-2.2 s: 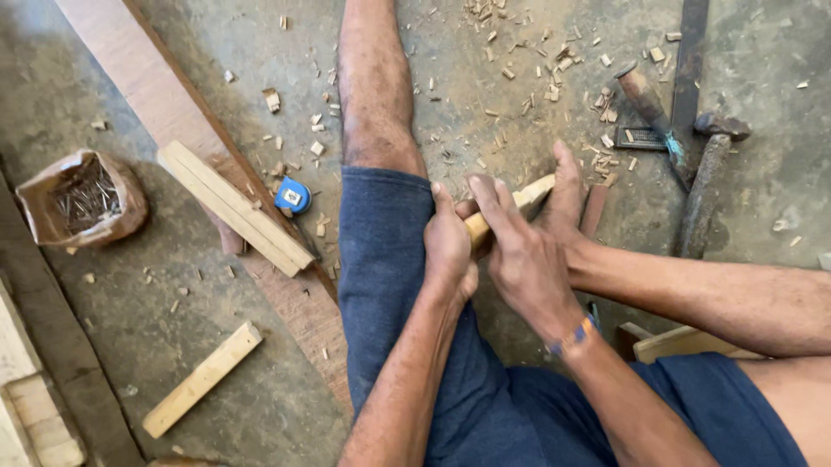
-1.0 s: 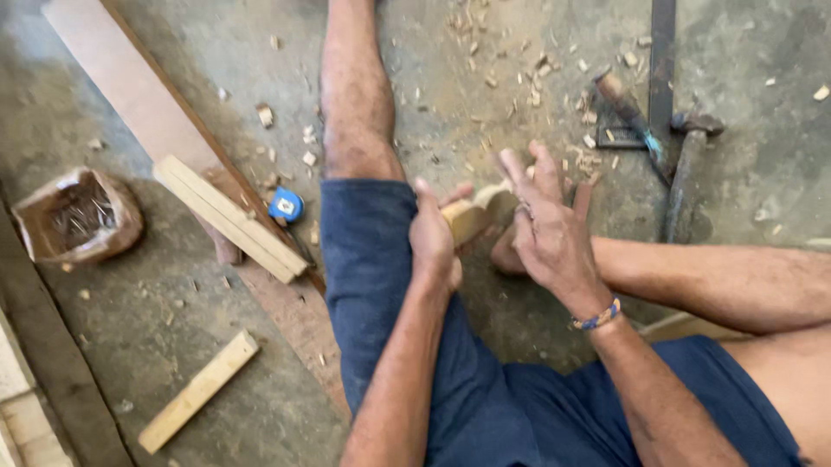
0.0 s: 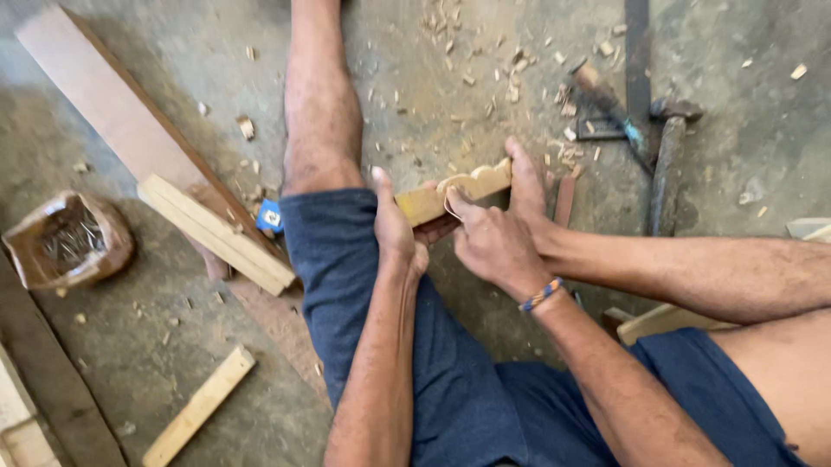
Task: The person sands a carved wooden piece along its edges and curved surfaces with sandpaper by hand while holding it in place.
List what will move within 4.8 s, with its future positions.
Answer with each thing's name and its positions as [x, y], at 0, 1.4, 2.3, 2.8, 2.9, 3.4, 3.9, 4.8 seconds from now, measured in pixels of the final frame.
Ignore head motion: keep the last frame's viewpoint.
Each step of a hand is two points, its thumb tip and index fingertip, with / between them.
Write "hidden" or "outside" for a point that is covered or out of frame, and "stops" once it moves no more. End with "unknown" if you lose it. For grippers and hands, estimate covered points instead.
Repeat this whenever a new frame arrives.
scalloped carved wooden piece: [454, 191] [467, 180] [467, 193] [465, 196] [471, 189] [471, 192] [471, 196] [469, 174]
left hand: [376, 178]/[436, 185] [434, 190]/[427, 202] [435, 194]/[429, 200] [436, 197]/[426, 209] [434, 195]/[423, 207] [432, 188]/[426, 202] [445, 207]/[436, 212] [443, 196]/[432, 202]
right hand: [469, 235]/[453, 194] [492, 206]/[452, 172] [495, 230]/[457, 203] [494, 222]/[462, 184] [491, 226]/[467, 189] [493, 220]/[461, 190] [495, 211]/[461, 186] [501, 216]/[465, 185]

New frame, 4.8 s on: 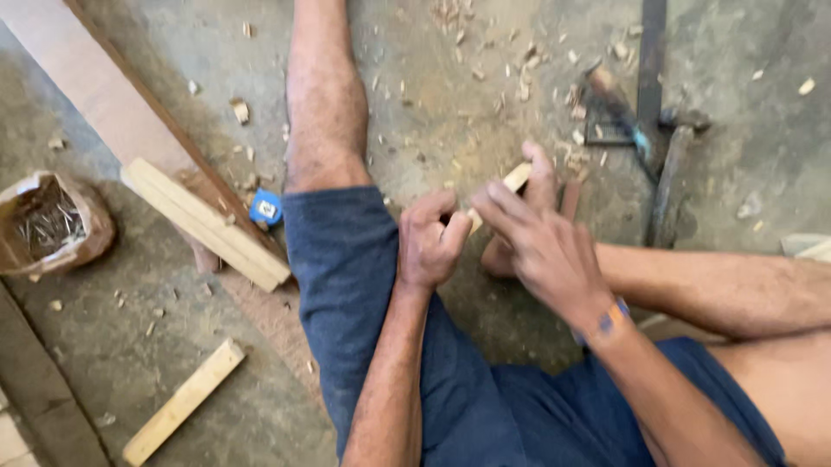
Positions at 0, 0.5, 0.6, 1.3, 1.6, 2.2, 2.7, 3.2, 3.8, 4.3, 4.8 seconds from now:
scalloped carved wooden piece: [493, 196] [490, 206] [497, 212] [479, 205] [480, 206] [488, 206] [481, 210] [473, 215] [465, 213] [470, 208] [472, 211]
folded reddish sandpaper: hidden hidden hidden [492, 200] [495, 202] [573, 198] [520, 206] [485, 193] [474, 183] [479, 192] [487, 212]
left hand: [465, 215]/[453, 220] [458, 216]/[449, 227] [455, 205]/[447, 216] [447, 201]/[443, 220] [441, 196]/[440, 214] [444, 193]/[444, 215] [443, 199]/[444, 217] [456, 211]/[445, 221] [445, 206]/[438, 220] [442, 206]/[437, 219] [434, 194]/[428, 211]
right hand: [520, 240]/[487, 206] [512, 237]/[487, 181] [505, 262]/[489, 211] [503, 222]/[489, 167] [507, 218]/[493, 167] [580, 197]/[565, 183] [510, 217]/[542, 169] [485, 186]/[489, 179] [471, 190]/[478, 178] [482, 184]/[488, 176] [487, 210]/[493, 195]

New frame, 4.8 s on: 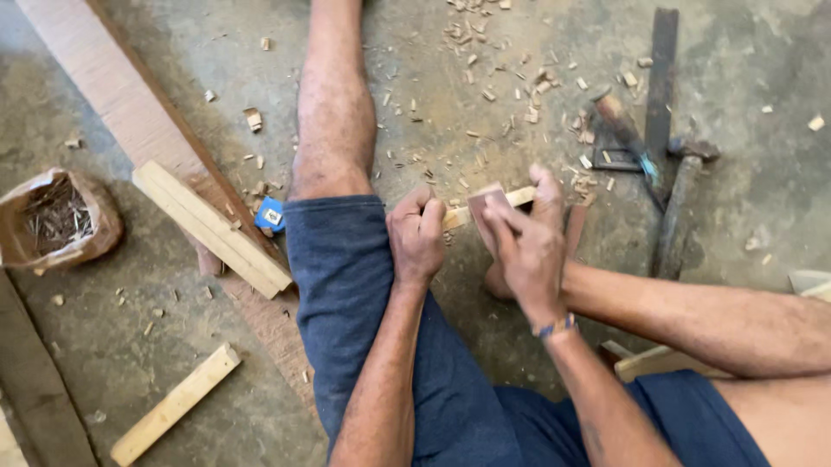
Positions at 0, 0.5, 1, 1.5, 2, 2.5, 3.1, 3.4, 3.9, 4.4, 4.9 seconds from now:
scalloped carved wooden piece: [475, 211] [469, 209] [460, 212] [451, 206] [480, 196] [498, 193] [501, 189] [500, 190] [480, 209] [483, 199] [481, 198]
folded reddish sandpaper: [490, 213] [477, 179] [461, 199] [456, 194] [457, 201] [467, 200] [477, 186] [466, 175] [471, 184] [493, 187] [501, 194]
left hand: [437, 194]/[430, 211] [438, 203]/[432, 217] [415, 184]/[419, 184] [413, 177]/[412, 164] [406, 175]/[405, 156] [428, 165]/[464, 197] [430, 177]/[469, 196] [438, 181]/[457, 200] [458, 206]/[455, 214] [448, 188]/[445, 202] [440, 184]/[439, 201]
right hand: [489, 211]/[496, 195] [476, 195]/[477, 191] [467, 188]/[466, 176] [464, 183]/[463, 181] [463, 192]/[460, 189] [476, 202]/[477, 191] [488, 172]/[485, 162] [484, 171]/[479, 166] [479, 182]/[475, 187] [492, 187]/[497, 175] [498, 196]/[508, 190]

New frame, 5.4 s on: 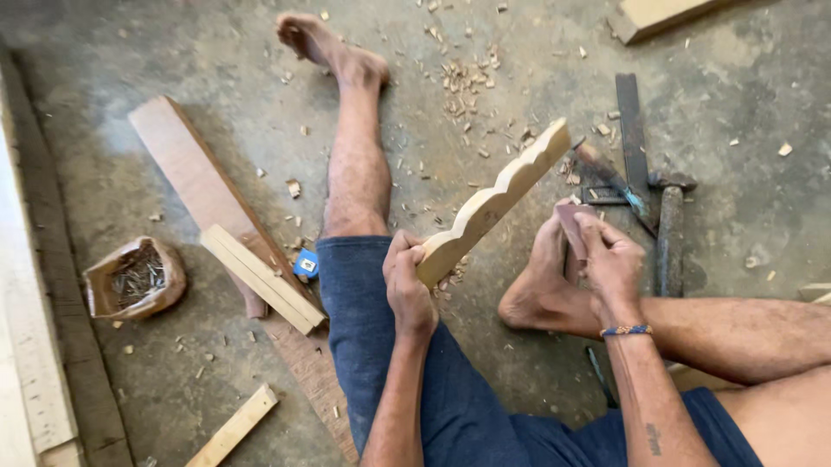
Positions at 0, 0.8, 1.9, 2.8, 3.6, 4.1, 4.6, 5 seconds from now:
scalloped carved wooden piece: [491, 205] [525, 248] [446, 261] [424, 233] [435, 253] [433, 253] [438, 255] [428, 250]
folded reddish sandpaper: [574, 227] [560, 248] [555, 212] [457, 236] [451, 240] [452, 262] [445, 252] [440, 243]
left hand: [417, 248]/[431, 250] [491, 295]/[505, 288] [422, 261]/[412, 257] [392, 210]/[390, 207] [385, 250]/[403, 251] [384, 246]/[403, 248] [384, 250]/[403, 255] [383, 244]/[396, 245]
right hand: [583, 216]/[576, 211] [541, 236]/[532, 228] [548, 222]/[555, 190] [474, 252]/[446, 228] [460, 270]/[444, 225] [467, 285]/[455, 247] [474, 265]/[467, 233] [451, 280]/[439, 236]

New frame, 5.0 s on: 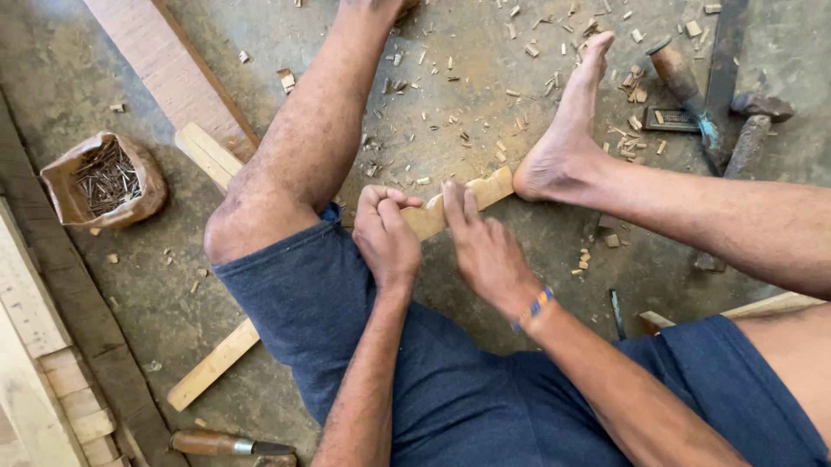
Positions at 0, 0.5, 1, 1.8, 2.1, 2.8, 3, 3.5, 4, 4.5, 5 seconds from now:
scalloped carved wooden piece: [441, 210] [443, 213] [448, 216] [468, 185] [467, 178] [466, 180] [462, 174] [460, 181] [467, 191] [471, 190] [473, 187]
folded reddish sandpaper: [456, 198] [459, 196] [475, 210] [524, 170] hidden hidden hidden hidden hidden [496, 188] [498, 175]
left hand: [385, 202]/[401, 202] [387, 205]/[400, 204] [382, 201]/[398, 201] [442, 193]/[425, 186] [444, 195]/[425, 190] [450, 203]/[432, 196] [446, 193]/[427, 188] [452, 193]/[431, 191] [457, 214]/[437, 212] [454, 211]/[437, 208] [447, 199]/[432, 197]
right hand: [467, 243]/[455, 190] [461, 233]/[453, 184] [488, 235]/[484, 192] [535, 203]/[516, 157] [524, 174]/[516, 153] [515, 189]/[482, 149] [513, 196]/[479, 159] [514, 176]/[487, 164] [505, 181]/[489, 179] [510, 229]/[488, 189] [512, 203]/[495, 160]

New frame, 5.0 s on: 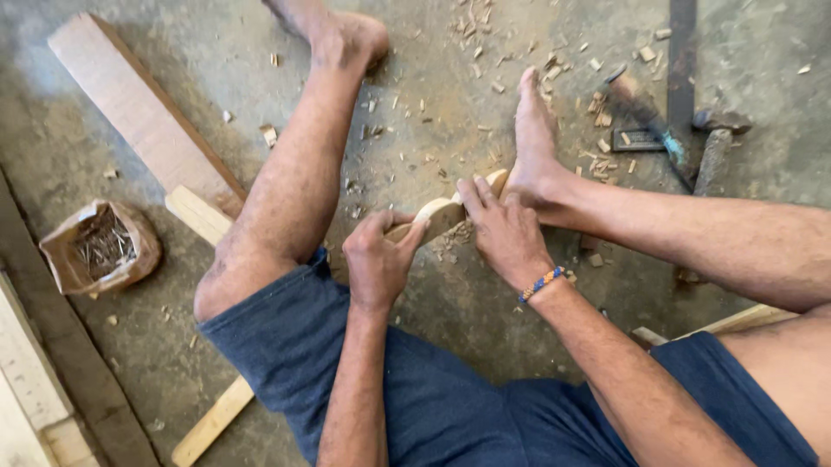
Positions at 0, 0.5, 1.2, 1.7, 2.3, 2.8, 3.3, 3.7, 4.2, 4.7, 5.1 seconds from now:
scalloped carved wooden piece: [445, 210] [443, 211] [433, 199] [435, 206] stops
folded reddish sandpaper: [473, 195] [490, 198] [467, 174] [475, 170] [452, 216] [437, 198] [454, 178] [459, 199] [466, 195] [472, 191] [476, 189]
left hand: [421, 224]/[406, 223] [426, 227]/[408, 223] [419, 213]/[401, 214] [414, 217]/[398, 219] [391, 204]/[389, 178] [399, 214]/[398, 193] [399, 214]/[398, 198] [389, 203]/[391, 219] [415, 225]/[403, 226] [415, 222]/[404, 224] [422, 224]/[409, 222]
right hand: [489, 221]/[468, 180] [494, 188]/[504, 166] [454, 179]/[460, 188] [472, 160]/[479, 169] [442, 189]/[450, 200] [425, 205]/[444, 214] [454, 166]/[464, 185] [468, 222]/[455, 195] [486, 203]/[477, 170] [501, 188]/[489, 157] [492, 207]/[473, 169]

